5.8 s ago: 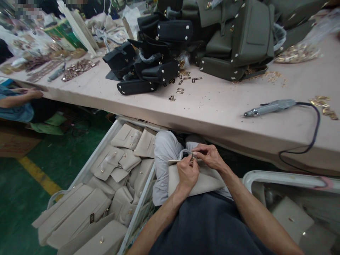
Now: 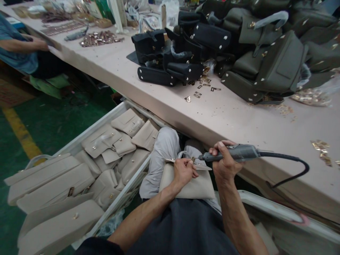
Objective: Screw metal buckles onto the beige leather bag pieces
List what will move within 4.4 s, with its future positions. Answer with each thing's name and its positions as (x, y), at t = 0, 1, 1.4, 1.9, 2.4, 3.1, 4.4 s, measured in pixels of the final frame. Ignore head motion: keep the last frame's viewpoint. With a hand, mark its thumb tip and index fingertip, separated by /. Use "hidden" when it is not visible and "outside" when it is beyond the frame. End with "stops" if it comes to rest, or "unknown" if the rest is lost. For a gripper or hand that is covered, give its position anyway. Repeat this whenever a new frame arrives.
beige leather bag: (188, 181) (188, 182) (189, 182) (189, 179) (190, 176) (192, 167) (192, 167)
grey corded electric screwdriver: (231, 154) (219, 156) (219, 153) (276, 139) (297, 119) (283, 115) (282, 115)
right hand: (221, 143)/(224, 144) (200, 152)/(204, 151) (199, 151)/(203, 151) (264, 133)/(267, 133) (307, 105)/(307, 115) (284, 108)/(290, 112) (283, 106)/(289, 111)

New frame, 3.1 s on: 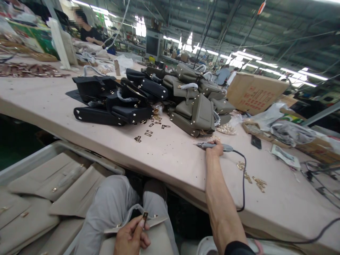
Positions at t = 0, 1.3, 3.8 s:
beige leather bag: (139, 241) (139, 241) outside
grey corded electric screwdriver: (216, 147) (215, 147) (155, 238)
small metal buckle: (145, 218) (145, 217) (142, 230)
left hand: (146, 219)/(149, 223) (147, 218)/(149, 224) (142, 238)/(149, 233)
right hand: (215, 141)/(219, 144) (214, 140)/(217, 144) (134, 237)/(138, 234)

